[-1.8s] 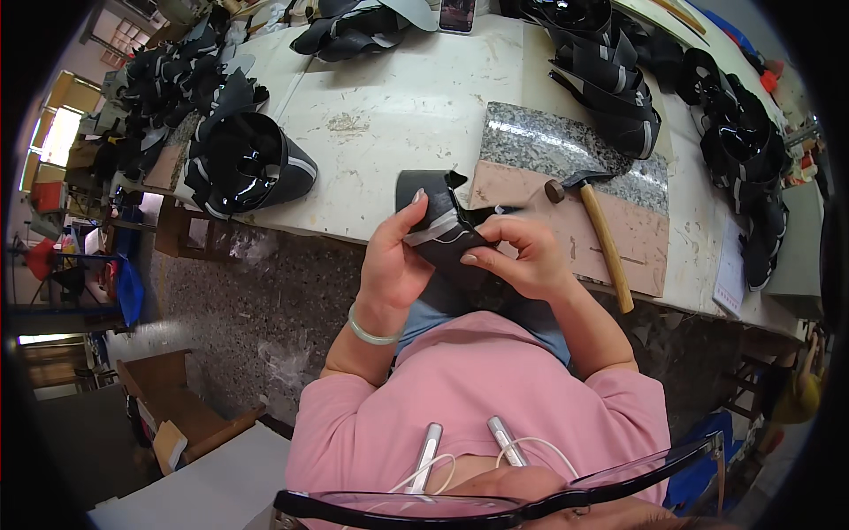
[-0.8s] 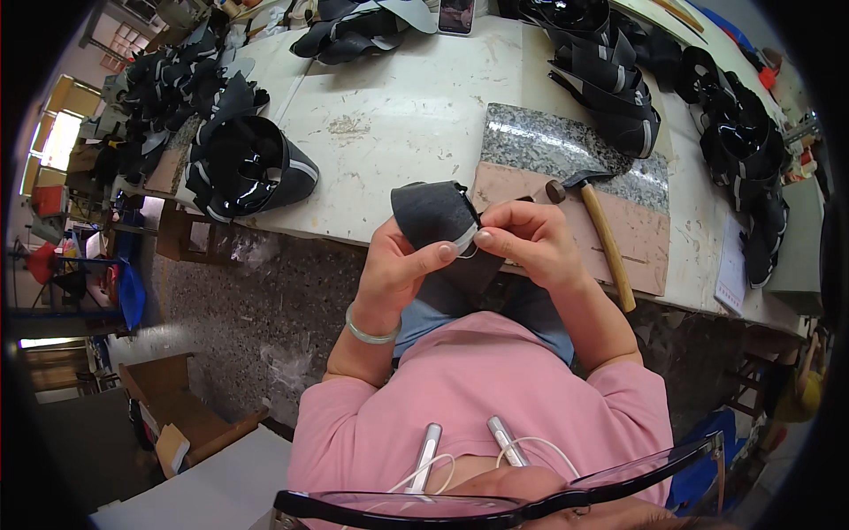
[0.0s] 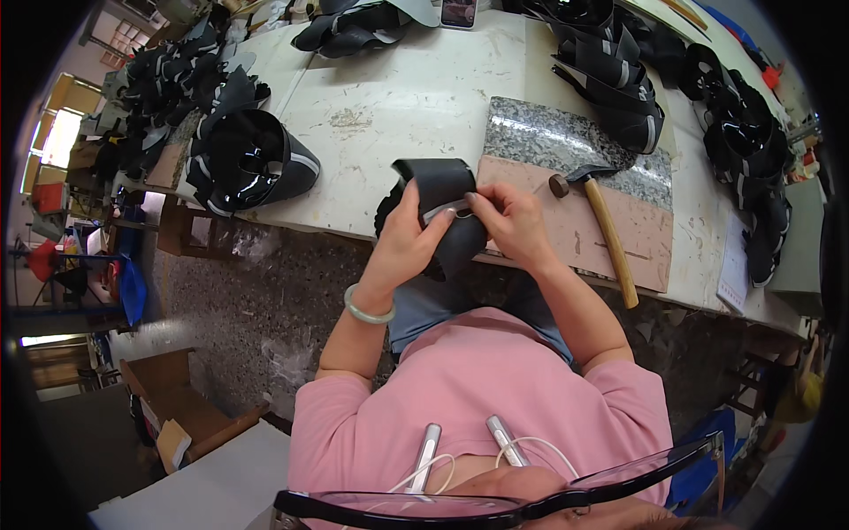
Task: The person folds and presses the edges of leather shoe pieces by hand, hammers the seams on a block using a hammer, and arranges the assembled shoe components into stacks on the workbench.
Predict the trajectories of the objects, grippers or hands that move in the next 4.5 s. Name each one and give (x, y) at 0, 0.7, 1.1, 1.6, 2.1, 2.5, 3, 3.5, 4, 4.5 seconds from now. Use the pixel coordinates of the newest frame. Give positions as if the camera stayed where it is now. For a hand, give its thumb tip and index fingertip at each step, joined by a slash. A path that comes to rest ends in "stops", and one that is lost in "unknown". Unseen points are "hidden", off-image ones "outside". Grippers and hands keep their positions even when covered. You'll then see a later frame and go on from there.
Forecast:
wooden-handled hammer: (597, 211) (573, 212) (553, 225) (545, 247) (547, 232) (594, 203) (609, 210) stops
black leather shoe upper: (435, 209) (436, 208) (437, 207) (437, 208) (438, 210) (449, 200) (473, 198) (144, 93) (238, 137) (183, 150)
left hand: (448, 215)/(440, 187) (475, 208)/(474, 170) (474, 211)/(472, 172) unknown
right hand: (473, 205)/(472, 203) (561, 220)/(560, 197) (543, 228)/(531, 204) (545, 253)/(539, 243) (541, 237)/(531, 218) (578, 198)/(586, 176) (536, 217)/(522, 220) (529, 216)/(523, 219) (525, 221)/(523, 225) (524, 222)/(523, 226)

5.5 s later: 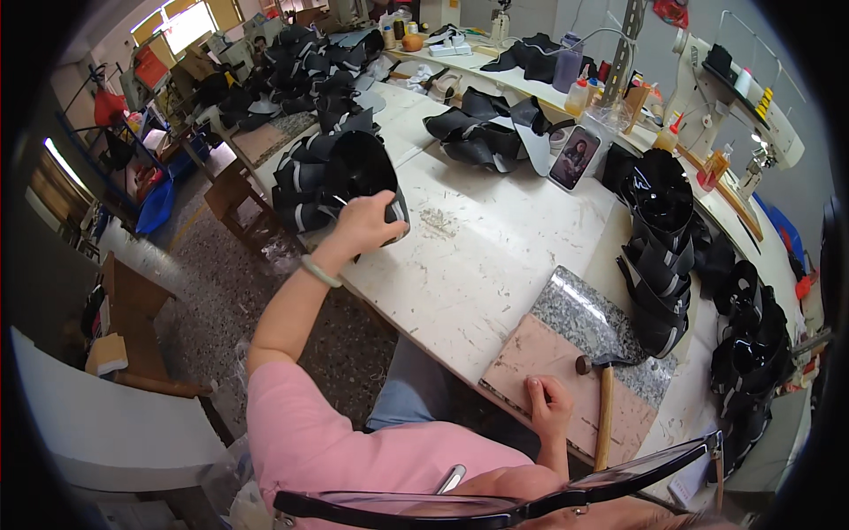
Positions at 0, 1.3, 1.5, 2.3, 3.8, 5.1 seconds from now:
black leather shoe upper: (363, 172) (390, 96) (398, 93) (386, 108) stops
nested stack of black shoe uppers: (329, 183) (347, 141) (341, 133) (339, 155) stops
black leather shoe upper: hidden hidden hidden (526, 203) (494, 327) (498, 343)
left hand: (404, 225)/(390, 202) (377, 127)/(372, 124) (411, 115)/(411, 94) (479, 268)/(500, 255) (505, 366)/(503, 336) (500, 369)/(506, 352)
right hand: (535, 382)/(535, 382) (543, 393)/(544, 397) (540, 394)/(542, 398) (519, 371)/(535, 354) (511, 377)/(506, 367) (526, 367)/(520, 354)

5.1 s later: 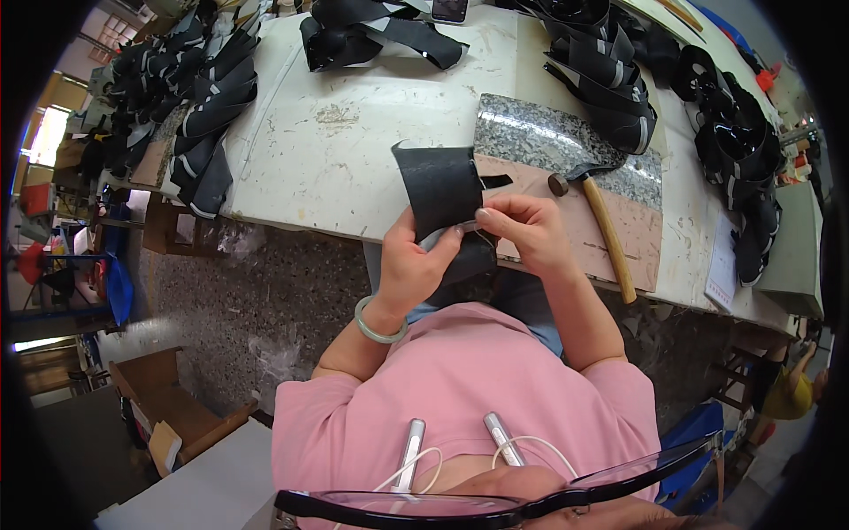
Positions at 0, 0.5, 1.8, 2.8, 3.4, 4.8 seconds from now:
wooden-handled hammer: (596, 209) (596, 209) (596, 209) (595, 198) (541, 205) (596, 209)
black leather shoe upper: (443, 199) (433, 204) (426, 207) (420, 234) (424, 228) (268, 145)
left hand: (458, 226)/(456, 205) (451, 224)/(441, 201) (444, 213)/(431, 193) (451, 217)/(450, 208) (459, 215)/(467, 202) (268, 113)/(286, 121)
right hand: (487, 211)/(476, 201) (480, 225)/(472, 221) (474, 230)/(466, 229) (591, 200)/(605, 187) (517, 209)/(508, 187) (483, 210)/(476, 205)

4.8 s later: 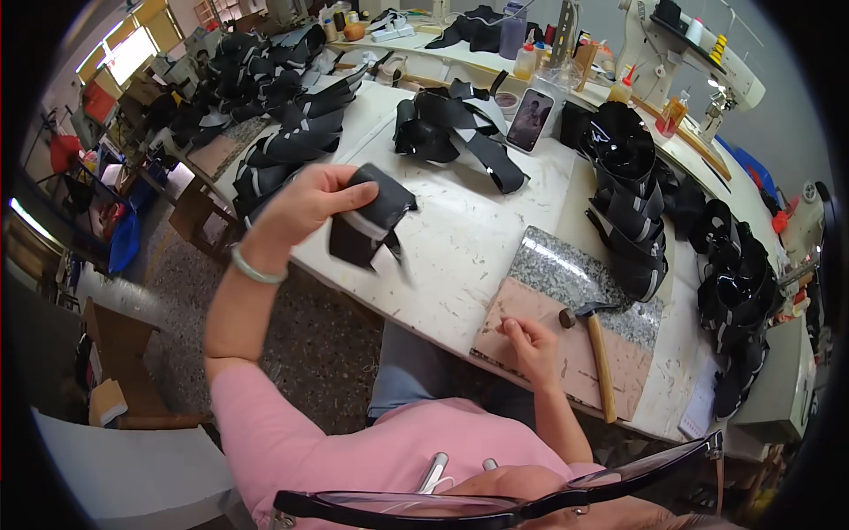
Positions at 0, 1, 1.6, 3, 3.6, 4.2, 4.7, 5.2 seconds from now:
black leather shoe upper: (371, 216) hidden (343, 194) stops
black leather shoe upper: hidden (457, 70) (482, 277) (471, 303) (474, 307) (470, 306) (479, 304) (480, 308)
left hand: (375, 186)/(383, 198) (449, 64)/(430, 40) (471, 335)/(466, 302) (483, 327)/(483, 320) (477, 317)/(482, 320) (484, 329)/(480, 314) (491, 337)/(488, 314) (492, 333)/(487, 304)
right hand: (505, 326)/(499, 320) (497, 330)/(497, 329) (490, 326)/(495, 305) (493, 336)/(486, 334) (501, 332)/(496, 336) (504, 337)/(494, 333) (506, 331)/(501, 328) (505, 338)/(495, 333)

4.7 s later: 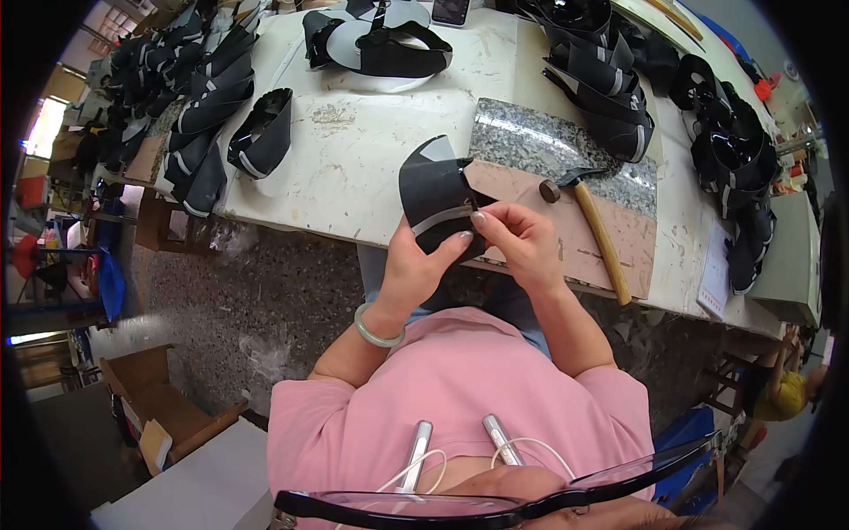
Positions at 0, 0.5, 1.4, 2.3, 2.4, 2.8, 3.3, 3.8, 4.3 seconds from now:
wooden-handled hammer: (590, 215) (590, 215) (590, 215) (590, 215) (590, 215) (590, 215) (553, 209) (518, 232) (540, 253)
black leather shoe upper: (438, 199) (440, 203) (444, 213) (428, 217) (401, 219) (387, 234) (400, 219) stops
left hand: (461, 233)/(452, 207) (461, 229)/(445, 197) (431, 207)/(446, 205) (426, 242)/(429, 212) (417, 254)/(407, 217) (406, 241)/(397, 217) (439, 221)/(442, 184) (441, 226)/(436, 186) (446, 247)/(429, 199)
right hand: (478, 222)/(472, 219) (479, 230)/(468, 227) (475, 223)/(472, 225) (453, 238)/(455, 237) (433, 242)/(436, 238) (462, 227)/(461, 219) (544, 221)/(553, 193) (506, 231)/(495, 211) (513, 250)/(508, 231)

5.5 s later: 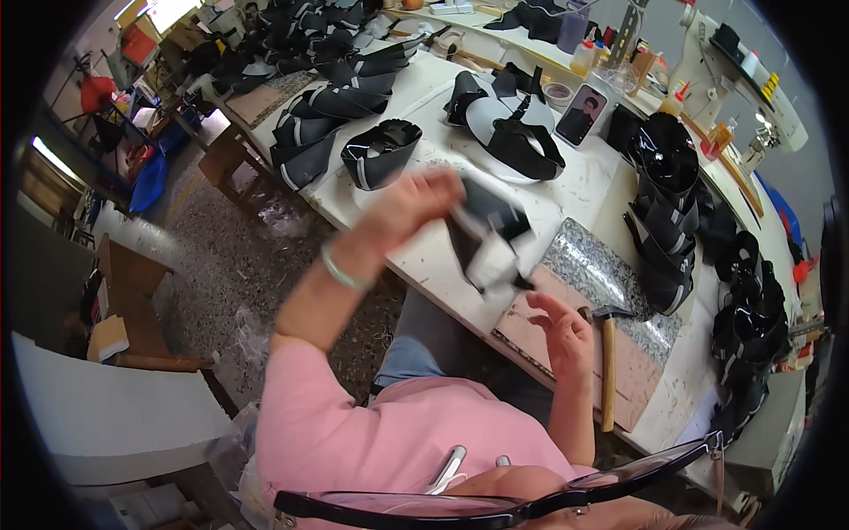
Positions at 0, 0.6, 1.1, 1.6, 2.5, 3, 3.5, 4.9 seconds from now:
black leather shoe upper: (487, 235) (375, 113) (390, 134) stops
black leather shoe upper: (517, 139) (517, 139) (517, 139) (492, 240) (482, 279) (482, 279) (488, 278) (482, 282)
left hand: (459, 192)/(469, 186) (386, 152)/(378, 153) (419, 191)/(410, 160) (491, 286)/(494, 250) (499, 303)/(502, 290) (496, 302)/(501, 293) (489, 277)/(500, 283) (501, 301)/(488, 267)
right hand: (558, 322)/(538, 313) (543, 317)/(532, 318) (562, 181)/(558, 156) (515, 289)/(533, 237) (517, 315)/(511, 305) (506, 320)/(506, 315) (510, 319)/(511, 322) (518, 313)/(510, 308)

